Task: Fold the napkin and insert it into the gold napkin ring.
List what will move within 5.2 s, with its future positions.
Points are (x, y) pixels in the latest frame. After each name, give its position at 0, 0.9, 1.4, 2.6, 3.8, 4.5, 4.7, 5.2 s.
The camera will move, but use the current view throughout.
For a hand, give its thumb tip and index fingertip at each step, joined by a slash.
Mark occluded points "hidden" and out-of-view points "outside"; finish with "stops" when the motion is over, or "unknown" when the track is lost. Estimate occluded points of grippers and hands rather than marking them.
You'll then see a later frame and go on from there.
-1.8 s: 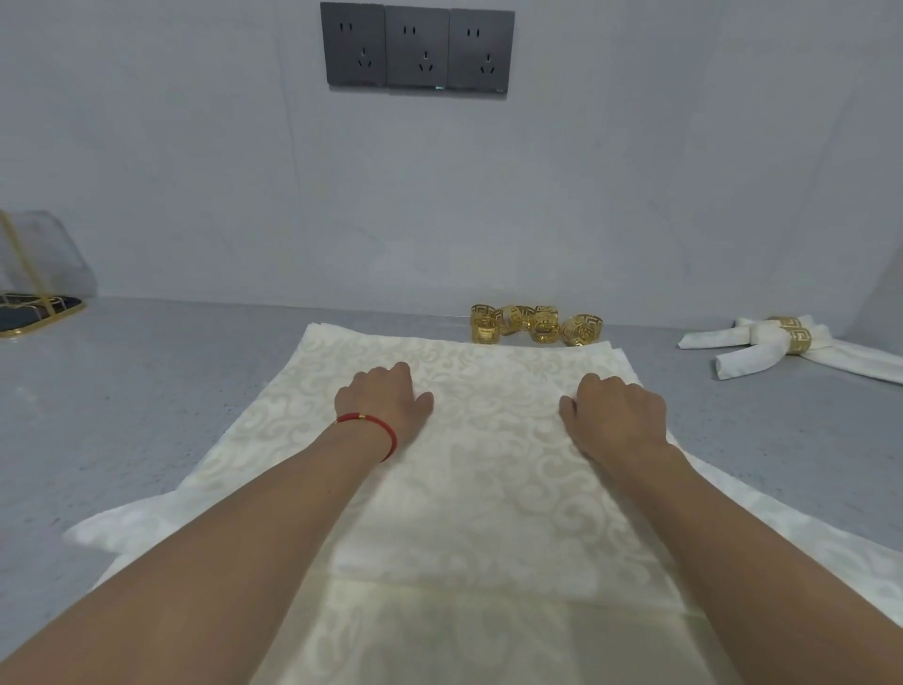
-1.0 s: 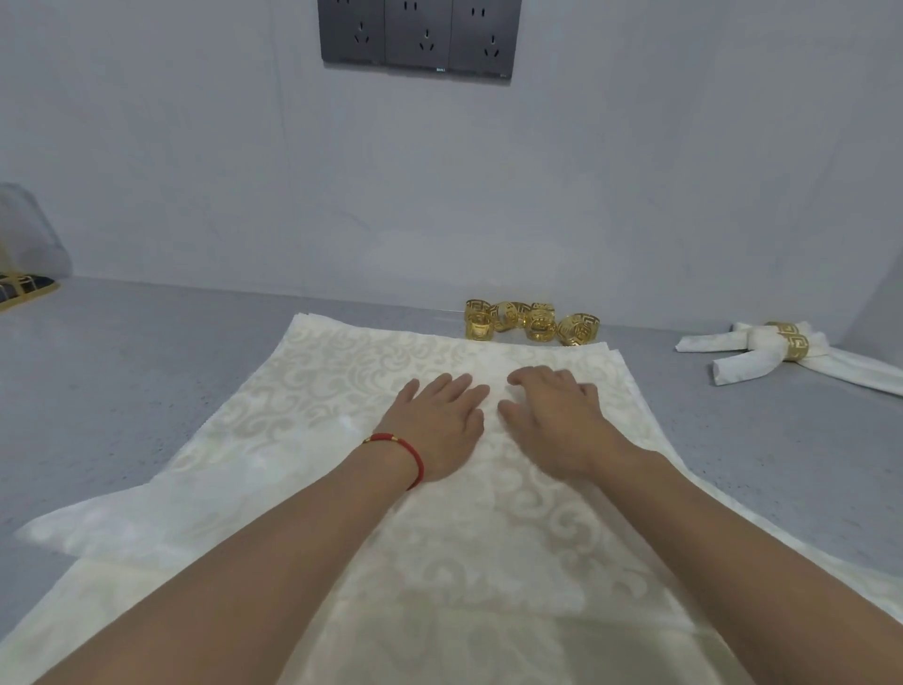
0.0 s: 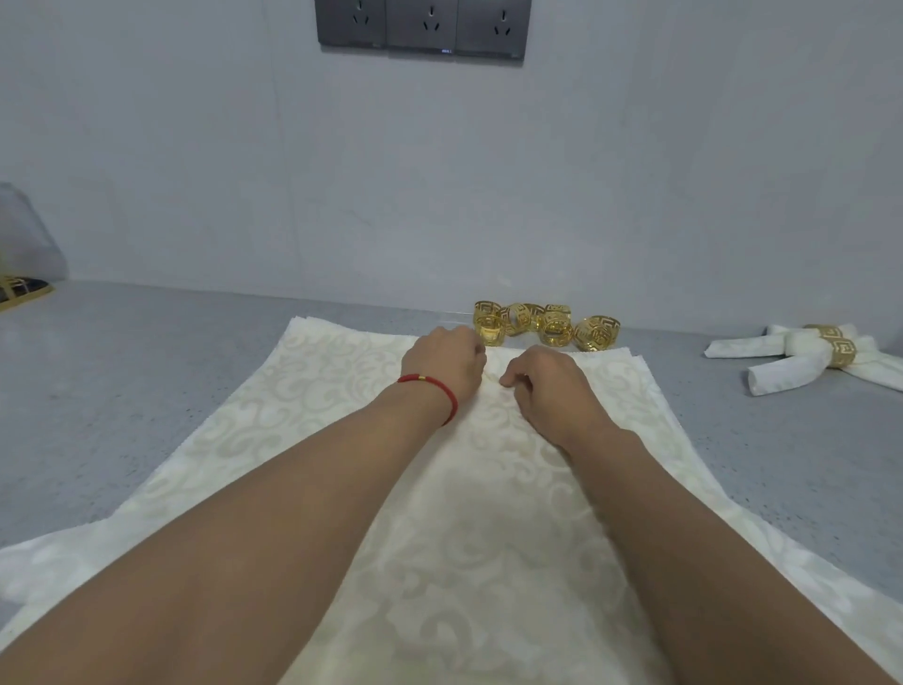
cream patterned napkin: (487, 544) (483, 552) (485, 541) (487, 542) (494, 542) (493, 545) (493, 527) (495, 527)
left hand: (474, 354)/(479, 357) (476, 377)/(491, 385) (473, 374)/(486, 382) (456, 393)/(476, 409) (419, 416)/(446, 414) (430, 416)/(440, 416) (410, 415)/(442, 421) (429, 423)/(434, 423)
right hand: (526, 380)/(505, 384) (529, 388)/(514, 395) (532, 385)/(516, 383) (548, 403)/(542, 412) (569, 426)/(557, 428) (566, 433)/(570, 440) (576, 439)/(568, 436) (581, 446)/(581, 453)

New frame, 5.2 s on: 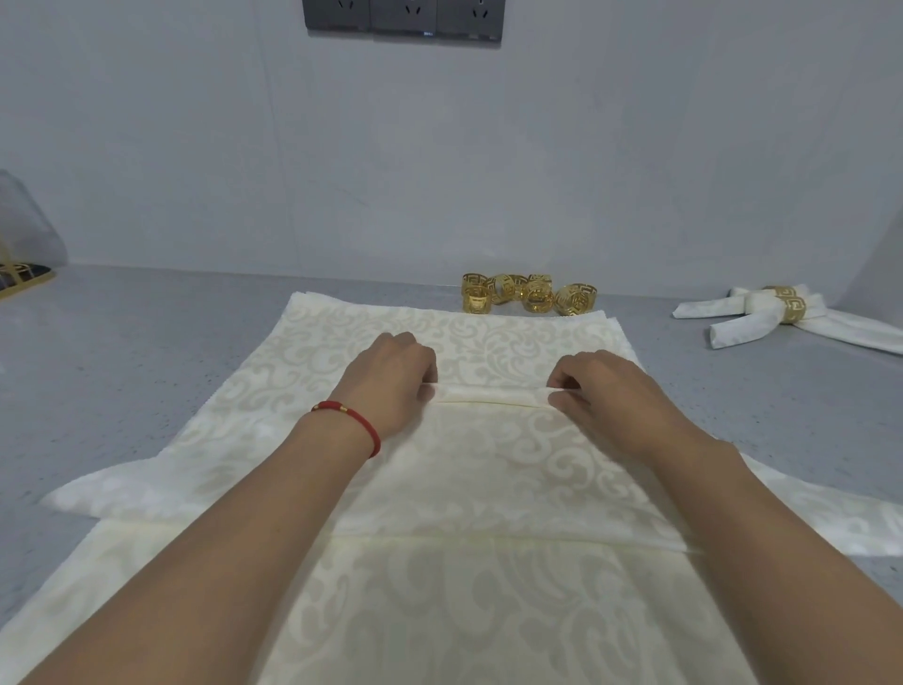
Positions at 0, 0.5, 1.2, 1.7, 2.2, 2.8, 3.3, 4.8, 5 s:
cream patterned napkin: (487, 463) (490, 456) (483, 443) (488, 429) (487, 428) (490, 415) (497, 430) (467, 421) (460, 428)
left hand: (425, 377)/(430, 378) (417, 387)/(429, 396) (408, 386)/(419, 396) (396, 386)/(415, 390) (404, 387)/(408, 382) (412, 396)/(426, 386) (425, 420)/(417, 420) (454, 422)/(426, 410) (452, 432)/(431, 410)
right hand: (560, 392)/(559, 398) (566, 389)/(551, 390) (562, 396)/(558, 405) (573, 399)/(556, 398) (563, 405)/(560, 408) (562, 405)/(553, 399) (582, 451)/(568, 439) (481, 416)/(483, 377) (467, 424)/(479, 377)

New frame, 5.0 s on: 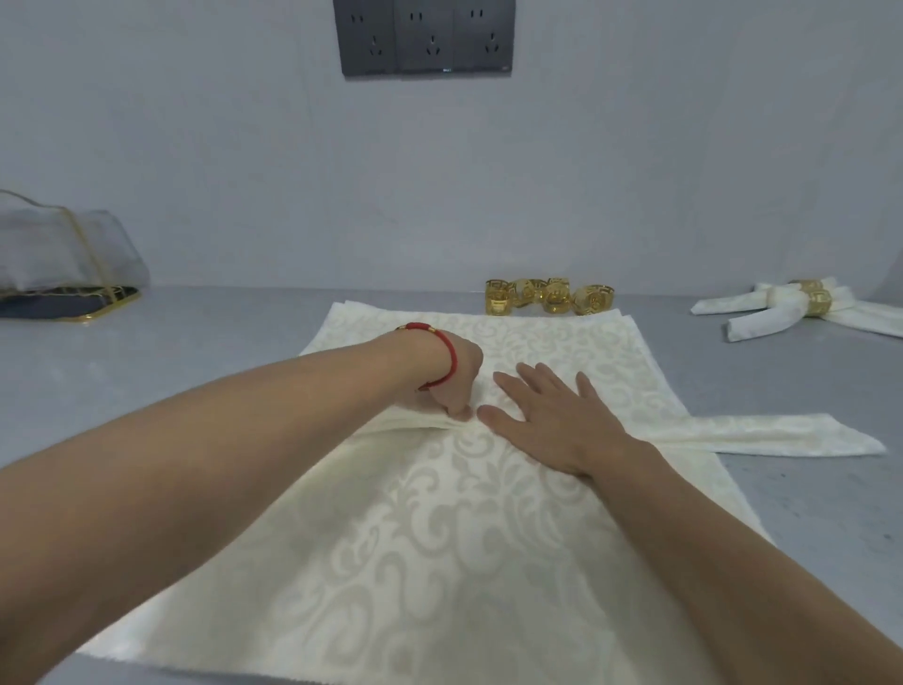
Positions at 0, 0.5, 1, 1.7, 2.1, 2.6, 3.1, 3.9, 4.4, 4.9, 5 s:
cream patterned napkin: (477, 412) (501, 435) (529, 431) (527, 431) (528, 434) (500, 433) (501, 439) (512, 411) stops
left hand: (468, 414)/(451, 397) (477, 417)/(483, 412) (488, 413)/(473, 412) (478, 418)/(471, 407) (480, 416)/(475, 411) (485, 412)/(477, 415) (505, 424)/(478, 424) (491, 406)/(486, 408) (507, 416)/(497, 406) (505, 413)/(504, 400) (505, 409)/(505, 398)
right hand: (483, 408)/(496, 370) (492, 401)/(501, 369) (563, 417)/(586, 426) (543, 399)/(549, 429) (563, 414)/(541, 416) (511, 428)/(549, 421) (503, 420)/(536, 415) (522, 398)/(508, 396) (523, 417)/(533, 427) (526, 415)/(518, 416) (532, 420)/(524, 424)

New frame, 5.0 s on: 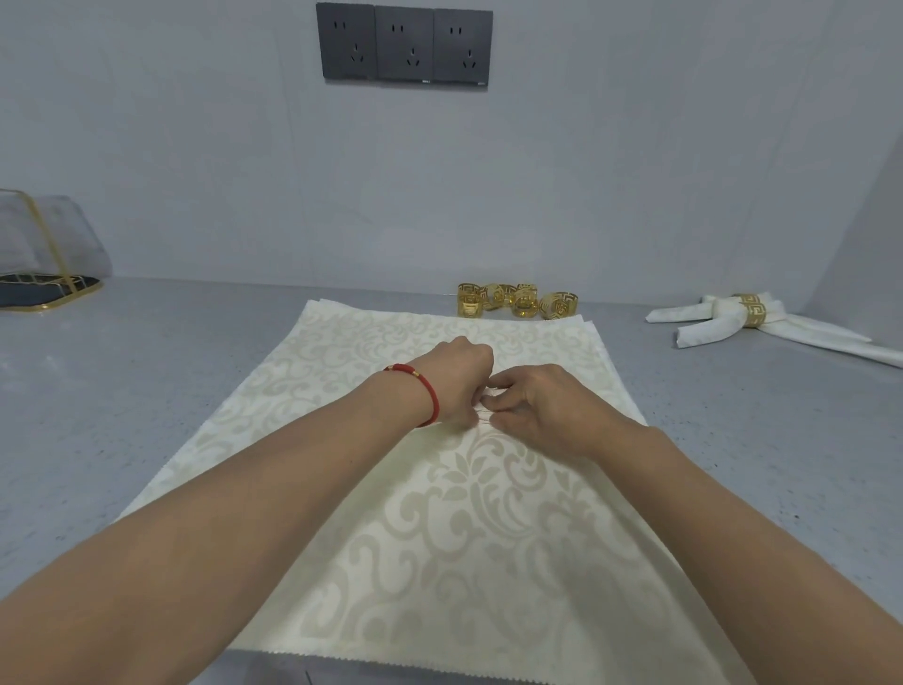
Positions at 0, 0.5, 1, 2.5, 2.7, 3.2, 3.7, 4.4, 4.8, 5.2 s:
cream patterned napkin: (484, 405) (485, 385) (420, 349) (470, 343) (462, 352) (460, 349) (468, 339) (485, 360) (514, 384) (488, 363)
gold napkin ring: (470, 305) (470, 305) (470, 305) (519, 354) (503, 365) (488, 350) (495, 343) (513, 365) (496, 362) (461, 360)
left hand: (472, 405)/(472, 394) (440, 384)/(443, 362) (359, 351)/(364, 345) (387, 351)/(377, 346) (384, 357)/(381, 352) (418, 357)/(424, 361) (421, 340)/(425, 347) (443, 345)/(442, 365) (494, 389)/(501, 315) (484, 376)/(480, 338)
right hand: (497, 415)/(489, 419) (525, 371)/(512, 357) (485, 311)/(481, 308) (515, 368)/(517, 327) (508, 385)/(504, 345) (483, 361)/(495, 328) (514, 347)/(494, 341) (508, 363)/(500, 367) (499, 364)/(497, 364) (497, 351)/(498, 352)

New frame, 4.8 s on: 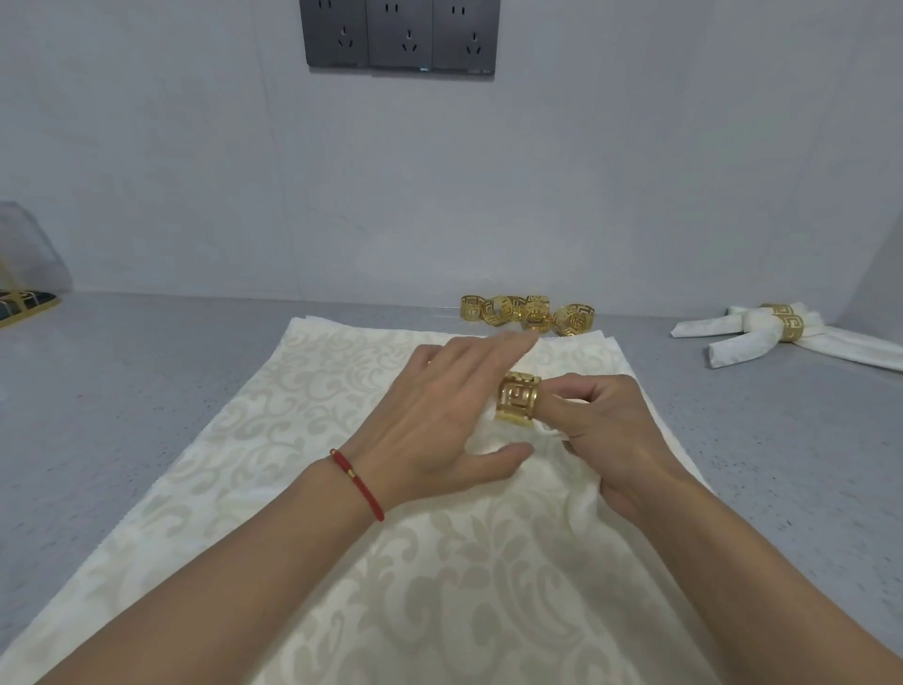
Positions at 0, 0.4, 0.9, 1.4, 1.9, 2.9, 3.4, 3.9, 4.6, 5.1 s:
cream patterned napkin: (543, 428) (510, 402) (493, 383) (486, 442) (495, 451) (482, 449) (513, 434) (776, 459) (832, 398) (784, 343)
gold napkin ring: (518, 398) (476, 397) (490, 384) (493, 438) (484, 444) (483, 444) (514, 428) (799, 458) (858, 391) (809, 339)
left hand: (520, 437)/(527, 344) (507, 419)/(499, 371) (495, 391)/(468, 336) (463, 450)/(465, 436) (494, 431)/(492, 432) (465, 430)/(467, 414) (472, 426)/(459, 445) (747, 450)/(725, 464) (700, 366)/(692, 373) (687, 372)/(674, 374)
right hand: (524, 403)/(522, 403) (522, 389)/(522, 389) (527, 378)/(537, 388) (513, 436)/(557, 449) (521, 440)/(584, 452) (490, 456)/(489, 405) (560, 422)/(617, 441) (856, 434)/(879, 482) (868, 398)/(864, 383) (814, 346)/(807, 335)

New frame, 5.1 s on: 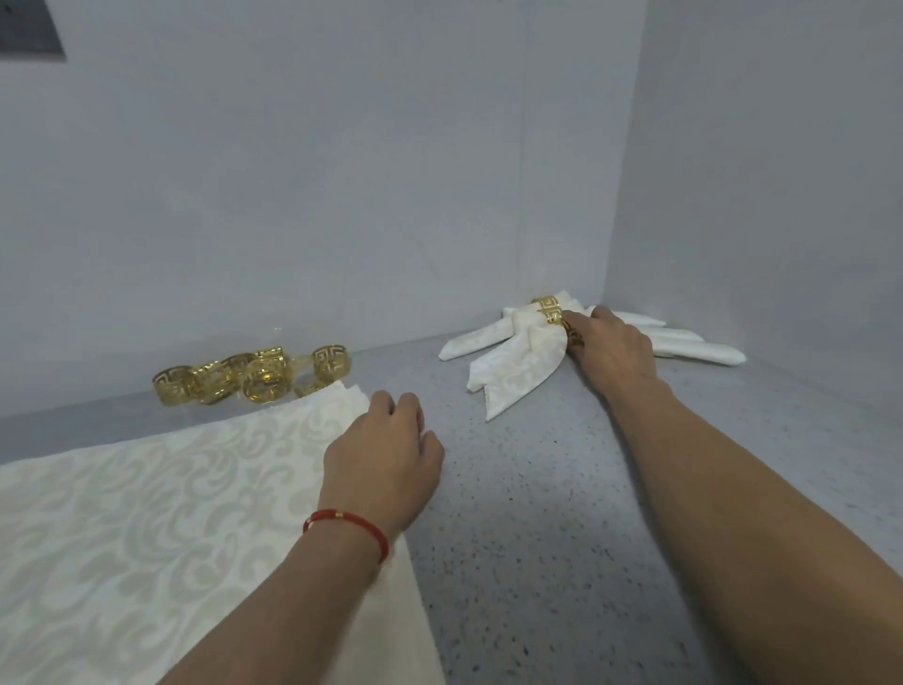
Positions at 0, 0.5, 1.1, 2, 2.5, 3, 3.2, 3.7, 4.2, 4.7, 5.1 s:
cream patterned napkin: (169, 537) (169, 537) (169, 537) (228, 542) (237, 632) (233, 647) (258, 627) (246, 618) (250, 609) (270, 633) (278, 635)
left hand: (429, 420)/(418, 425) (418, 423)/(413, 431) outside unknown
right hand: (576, 339)/(569, 328) (591, 372)/(591, 336) outside outside unknown

